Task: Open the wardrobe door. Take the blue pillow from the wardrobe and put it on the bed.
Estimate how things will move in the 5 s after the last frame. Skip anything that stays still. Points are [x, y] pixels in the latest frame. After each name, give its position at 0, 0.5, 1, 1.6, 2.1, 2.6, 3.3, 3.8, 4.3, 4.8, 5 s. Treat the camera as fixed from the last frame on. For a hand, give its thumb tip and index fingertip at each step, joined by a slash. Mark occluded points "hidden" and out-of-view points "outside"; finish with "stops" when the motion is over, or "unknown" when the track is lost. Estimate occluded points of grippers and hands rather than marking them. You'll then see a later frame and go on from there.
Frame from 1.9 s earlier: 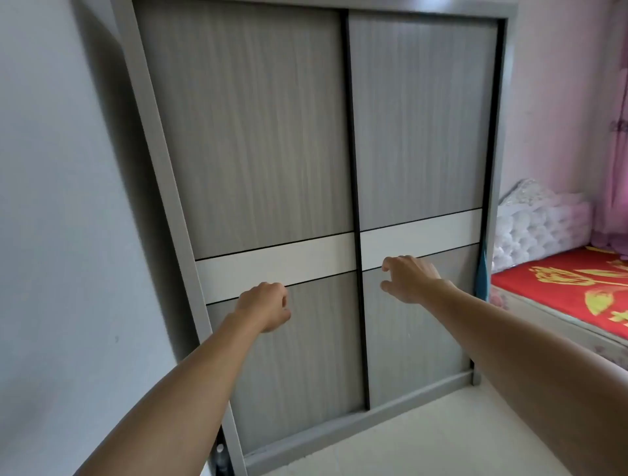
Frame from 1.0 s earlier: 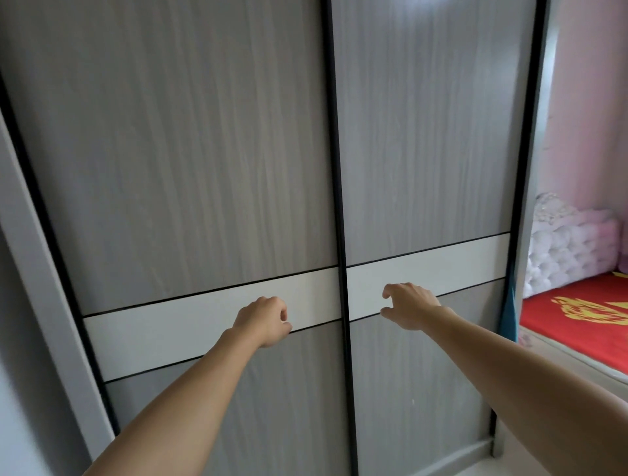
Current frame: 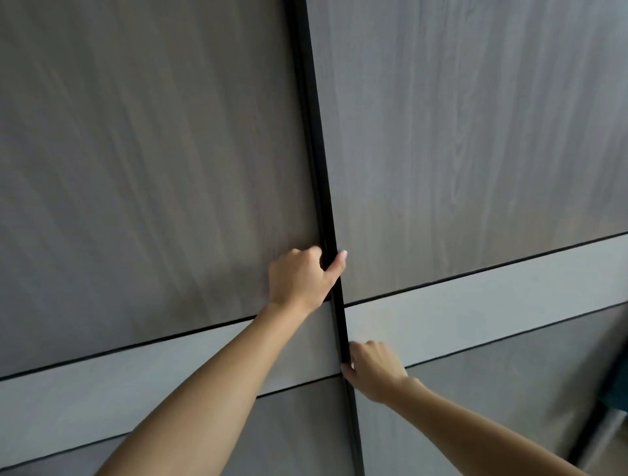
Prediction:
grey sliding wardrobe door: [481, 226] [429, 232] [350, 245] [203, 238] [150, 254] [154, 270] outside stops
left hand: [342, 250]/[309, 274] [287, 270]/[254, 297] [136, 302]/[95, 338] outside outside outside [296, 468]/[292, 461] outside outside [431, 464]/[422, 436] [418, 454]/[414, 429]
right hand: [347, 362]/[358, 362] [303, 374]/[316, 374] [190, 408]/[196, 398] [93, 406]/[79, 400] [70, 405]/[34, 389] [49, 429]/[12, 402] outside outside outside [486, 458]/[470, 430] [474, 447]/[462, 419]

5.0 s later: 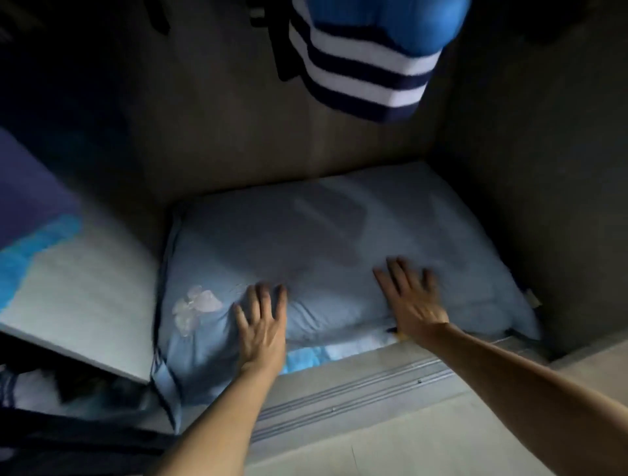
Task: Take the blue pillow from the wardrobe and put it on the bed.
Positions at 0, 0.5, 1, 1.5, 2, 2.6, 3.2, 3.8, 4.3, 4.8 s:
blue pillow: [334, 265] [361, 241] hidden hidden hidden hidden hidden hidden outside outside
left hand: [279, 329]/[278, 286] [265, 344]/[261, 308] outside/[206, 462] unknown
right hand: [393, 314]/[380, 267] [444, 296]/[430, 261] outside unknown

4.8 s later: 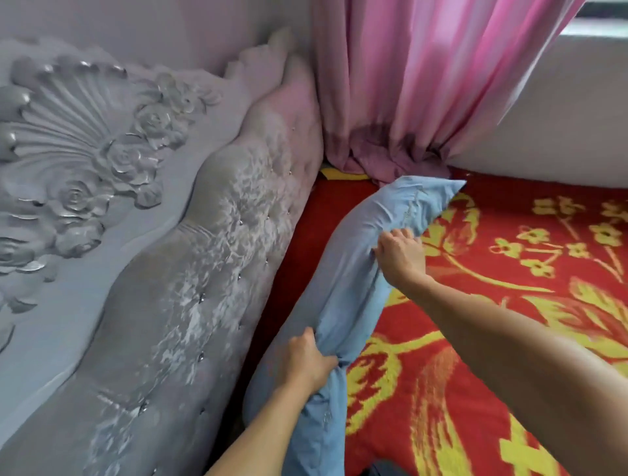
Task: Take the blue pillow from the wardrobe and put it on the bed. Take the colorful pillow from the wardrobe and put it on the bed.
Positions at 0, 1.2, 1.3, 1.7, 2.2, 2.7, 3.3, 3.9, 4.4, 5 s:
blue pillow: [343, 304] [372, 311] [370, 290] [361, 243] [361, 234] [359, 234] [361, 244] stops
left hand: [335, 357]/[316, 347] [341, 286]/[319, 269] [345, 264]/[324, 248] [341, 221]/[323, 204] [328, 299]/[319, 266] [315, 314]/[312, 281] [265, 425]/[260, 406] outside outside unknown
right hand: [378, 249]/[382, 248] [413, 289]/[446, 285] [410, 263]/[437, 255] [384, 209]/[401, 198] [362, 322]/[358, 280] [361, 319]/[364, 285] [360, 408]/[361, 406] outside outside unknown

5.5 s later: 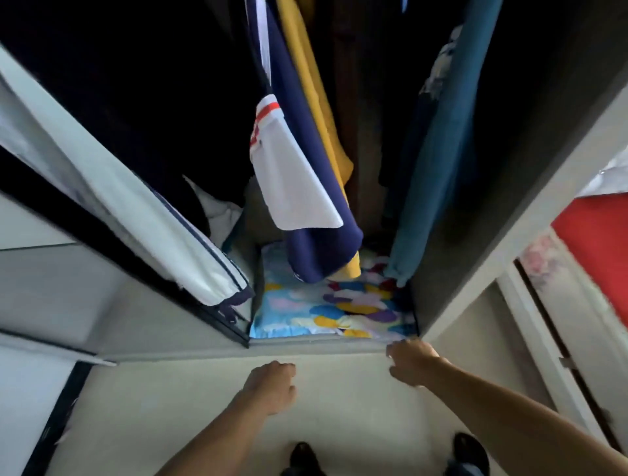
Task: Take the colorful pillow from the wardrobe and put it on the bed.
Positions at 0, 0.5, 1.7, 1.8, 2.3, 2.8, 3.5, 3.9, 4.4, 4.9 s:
colorful patterned pillow: [332, 299] [332, 299] [333, 291] [333, 296] [320, 314] [311, 354] [543, 464] outside outside outside
left hand: [293, 385]/[292, 375] [292, 358]/[291, 352] [303, 300]/[303, 306] [305, 303]/[300, 312] [296, 320]/[291, 304] [274, 365]/[288, 333] [438, 391]/[465, 381] outside outside outside
right hand: [396, 364]/[390, 354] [354, 357]/[352, 346] [346, 314]/[347, 306] [345, 322]/[345, 313] [344, 333]/[344, 323] [349, 366]/[349, 354] outside outside outside outside

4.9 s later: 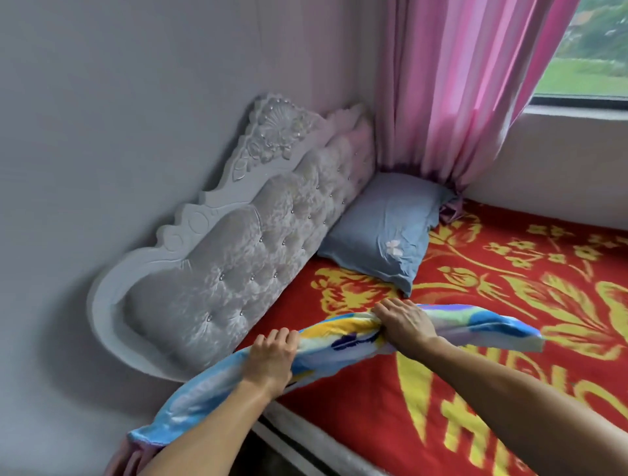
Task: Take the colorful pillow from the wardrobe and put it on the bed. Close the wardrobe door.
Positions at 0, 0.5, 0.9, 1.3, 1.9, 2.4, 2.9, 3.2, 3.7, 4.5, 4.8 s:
colorful patterned pillow: [334, 345] [330, 254] [341, 311] [349, 319] [338, 313] [329, 292] [330, 307] [327, 300] outside stops
left hand: [272, 386]/[289, 362] [304, 313]/[299, 298] [354, 364]/[348, 349] [319, 333]/[311, 321] [308, 310]/[295, 310] [297, 298]/[289, 300] [295, 321]/[288, 318] [284, 332]/[283, 324] [274, 413]/[270, 410] unknown
right hand: [382, 321]/[378, 315] [352, 273]/[347, 269] [390, 327]/[386, 322] [383, 343]/[396, 340] [370, 322]/[395, 327] [364, 307]/[385, 304] [340, 324]/[353, 312] [347, 333]/[355, 324] [340, 373]/[342, 367] outside unknown

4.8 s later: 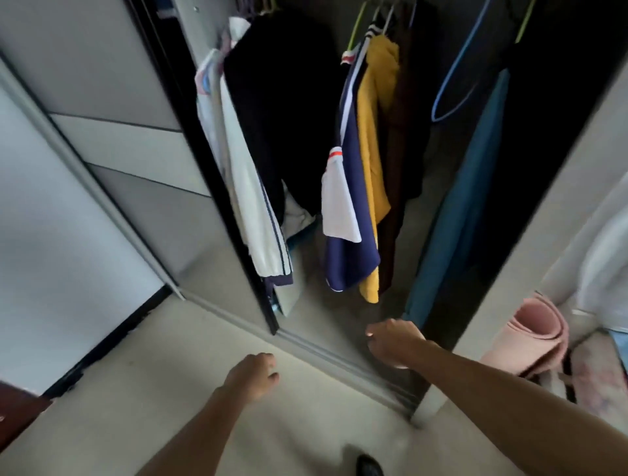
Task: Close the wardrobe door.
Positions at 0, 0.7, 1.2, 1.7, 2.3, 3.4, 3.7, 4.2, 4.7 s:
grey sliding wardrobe door: [137, 162] [137, 162] [111, 93] [99, 80] [146, 71] [258, 58] [282, 49] [338, 68] [382, 62]
left hand: [278, 373]/[275, 364] [171, 219]/[171, 219] [164, 88]/[157, 99] [170, 88]/[164, 99] [233, 99]/[232, 100] [306, 111]/[329, 91] [345, 112]/[372, 87] [388, 117]/[420, 95] [443, 149]/[469, 138]
right hand: [371, 337]/[367, 335] [229, 215]/[233, 217] [204, 184]/[226, 182] [213, 183]/[227, 185] [260, 188]/[272, 196] [354, 206]/[384, 218] [380, 205]/[414, 222] [412, 224]/[455, 238] [458, 263]/[486, 265]

